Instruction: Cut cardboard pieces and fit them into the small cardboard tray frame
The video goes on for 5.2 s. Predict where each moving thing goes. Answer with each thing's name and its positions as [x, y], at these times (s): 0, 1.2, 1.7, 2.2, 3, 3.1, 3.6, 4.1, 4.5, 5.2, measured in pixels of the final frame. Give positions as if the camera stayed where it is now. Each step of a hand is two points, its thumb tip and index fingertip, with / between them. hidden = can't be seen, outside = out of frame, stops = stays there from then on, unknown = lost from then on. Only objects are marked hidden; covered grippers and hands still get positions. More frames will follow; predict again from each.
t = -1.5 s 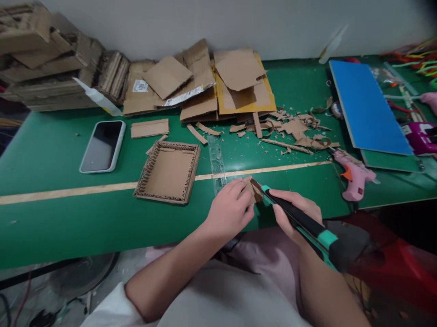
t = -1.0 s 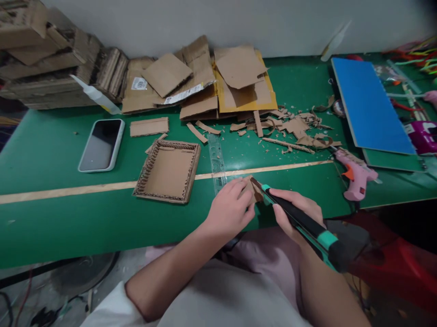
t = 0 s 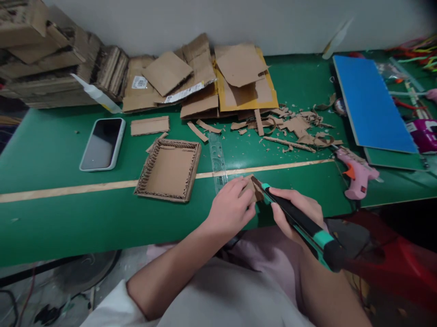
black and teal utility knife: [300, 223] [299, 236] [317, 252] [325, 232] [342, 189] [342, 190] [333, 182] [327, 189] [337, 189] [316, 176]
small cardboard piece: [250, 190] [250, 190] [254, 194] [257, 199] stops
left hand: [253, 202]/[255, 195] [254, 204]/[254, 192] [255, 209]/[255, 199] [258, 212]/[256, 207] [258, 212]/[260, 204] [258, 212]/[260, 204] [258, 211]/[259, 205] [259, 212]/[259, 208] stops
right hand: [273, 205]/[269, 191] [279, 219]/[277, 207] [293, 229]/[293, 212] unknown

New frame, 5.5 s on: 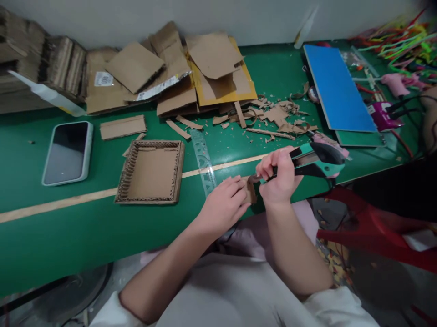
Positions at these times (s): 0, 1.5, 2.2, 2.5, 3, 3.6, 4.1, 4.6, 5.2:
black and teal utility knife: [300, 163] [300, 167] [295, 173] [288, 180] [305, 178] [300, 176] [299, 175] [321, 140] [287, 128]
left hand: [249, 203]/[248, 199] [249, 202]/[246, 198] [249, 202]/[247, 196] [249, 202]/[249, 195] [249, 203]/[248, 197] [249, 202]/[248, 196] [250, 204]/[251, 192] [236, 204]/[248, 202] [242, 207]/[250, 193]
right hand: [284, 150]/[277, 166] [286, 151]/[278, 165] [276, 158]/[267, 167] [269, 163]/[264, 172] [290, 161]/[281, 174] [284, 160]/[276, 174] [284, 160]/[276, 170] [304, 139]/[332, 125] [276, 116]/[284, 117]

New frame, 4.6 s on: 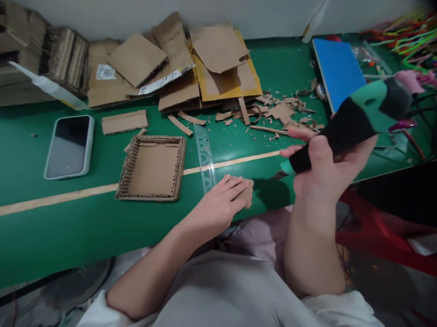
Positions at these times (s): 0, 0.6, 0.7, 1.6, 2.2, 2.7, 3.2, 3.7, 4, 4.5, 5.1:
black and teal utility knife: [331, 138] [293, 125] [276, 138] [271, 141] [270, 139] [280, 142] [279, 146] [275, 145] [276, 144] [275, 144] [277, 141]
left hand: [238, 203]/[250, 202] [244, 207]/[252, 192] stops
right hand: [313, 137]/[344, 122] [282, 112]/[290, 113] [270, 121]/[276, 127] [262, 136]/[272, 133] [259, 135]/[271, 133] [269, 136]/[280, 136] [271, 135]/[279, 137] [267, 138]/[276, 137] [267, 136]/[276, 137] stops

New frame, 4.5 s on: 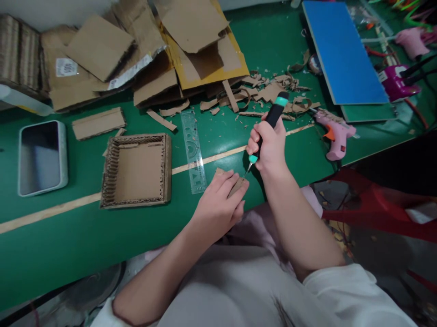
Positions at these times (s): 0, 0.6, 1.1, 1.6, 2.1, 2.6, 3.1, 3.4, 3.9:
black and teal utility knife: [267, 129] [268, 126] [265, 130] [265, 127] [269, 123] [280, 126] [317, 134] [320, 146] [311, 155]
small cardboard piece: [234, 184] [234, 185] [234, 185] [234, 185] [234, 185] [233, 187] [233, 176] stops
left hand: [242, 200]/[249, 184] [240, 200]/[248, 184] [240, 200]/[248, 185] [240, 200]/[248, 185] [240, 199]/[248, 185] [233, 204]/[237, 186] [245, 186]/[231, 170] [245, 186]/[237, 175] [244, 186]/[237, 177]
right hand: [254, 123]/[265, 120] [255, 120]/[268, 117] [254, 120]/[264, 121] [251, 123]/[264, 120] [255, 119]/[268, 117] [291, 99]/[283, 106] [314, 107]/[314, 115] [314, 120]/[301, 140] [297, 137]/[292, 151]

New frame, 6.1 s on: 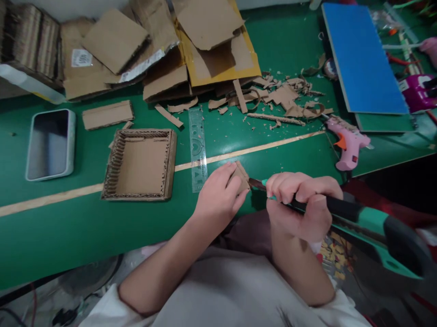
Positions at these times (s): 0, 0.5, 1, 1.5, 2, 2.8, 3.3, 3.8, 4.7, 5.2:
black and teal utility knife: [335, 211] [328, 208] [325, 205] [326, 204] [321, 204] [328, 215] [328, 216] [322, 219] [330, 243] [338, 245]
right hand: [316, 193]/[304, 207] [304, 193]/[294, 205] [296, 188]/[292, 204] [302, 186]/[296, 203] [289, 186]/[284, 199] [311, 198]/[300, 210] [307, 201]/[298, 212] [293, 204]/[289, 212] [304, 225]/[297, 231] [309, 230]/[301, 236]

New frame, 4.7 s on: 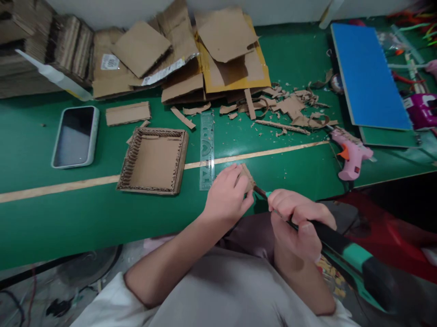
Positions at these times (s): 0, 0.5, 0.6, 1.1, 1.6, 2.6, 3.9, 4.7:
black and teal utility knife: [328, 240] [334, 243] [339, 242] [340, 232] [328, 223] [308, 254] [339, 262] [326, 216]
right hand: [304, 222]/[298, 229] [309, 228]/[301, 234] [317, 226]/[308, 233] [322, 217]/[308, 228] [310, 213]/[299, 221] [294, 241]/[289, 245] [324, 244]/[309, 247] [309, 202]/[301, 212]

